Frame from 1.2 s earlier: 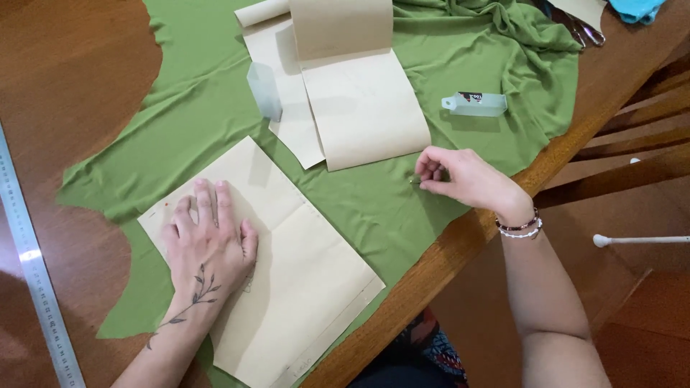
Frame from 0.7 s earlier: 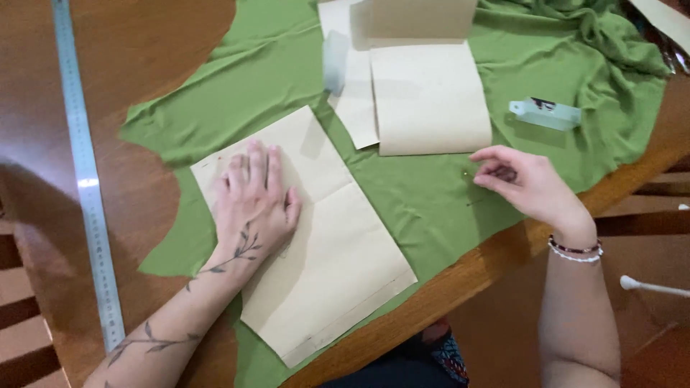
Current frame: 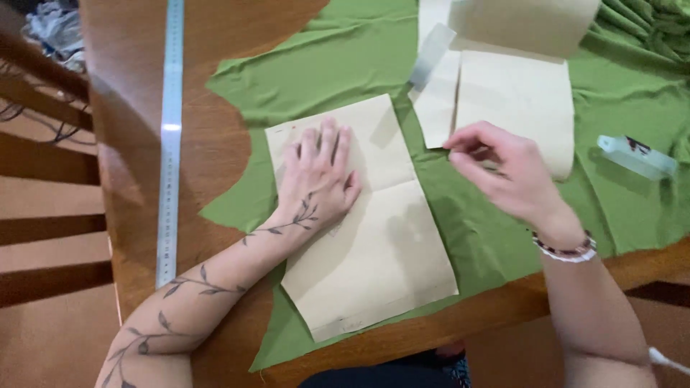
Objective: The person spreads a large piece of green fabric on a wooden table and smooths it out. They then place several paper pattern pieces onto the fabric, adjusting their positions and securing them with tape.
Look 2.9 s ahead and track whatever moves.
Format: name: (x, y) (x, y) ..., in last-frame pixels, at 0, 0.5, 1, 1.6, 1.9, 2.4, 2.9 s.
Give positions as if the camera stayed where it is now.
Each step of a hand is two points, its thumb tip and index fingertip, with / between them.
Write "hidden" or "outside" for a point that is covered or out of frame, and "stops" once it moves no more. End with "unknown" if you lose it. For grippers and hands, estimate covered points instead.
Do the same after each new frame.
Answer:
small sewing pin: (443, 150) (375, 122) (363, 109) (371, 106) (373, 106) (368, 108) (365, 108)
left hand: (354, 177)/(344, 129) (351, 178)/(350, 126) (349, 181)/(350, 126) (350, 180)/(351, 120) (350, 178)/(350, 117) (354, 157)/(347, 116) (351, 155)/(344, 113)
right hand: (453, 159)/(446, 145) (382, 122)/(380, 116) (370, 107)/(369, 106) (378, 101)/(379, 102) (379, 104)/(382, 104) (374, 104)/(377, 104) (371, 103)/(369, 108)

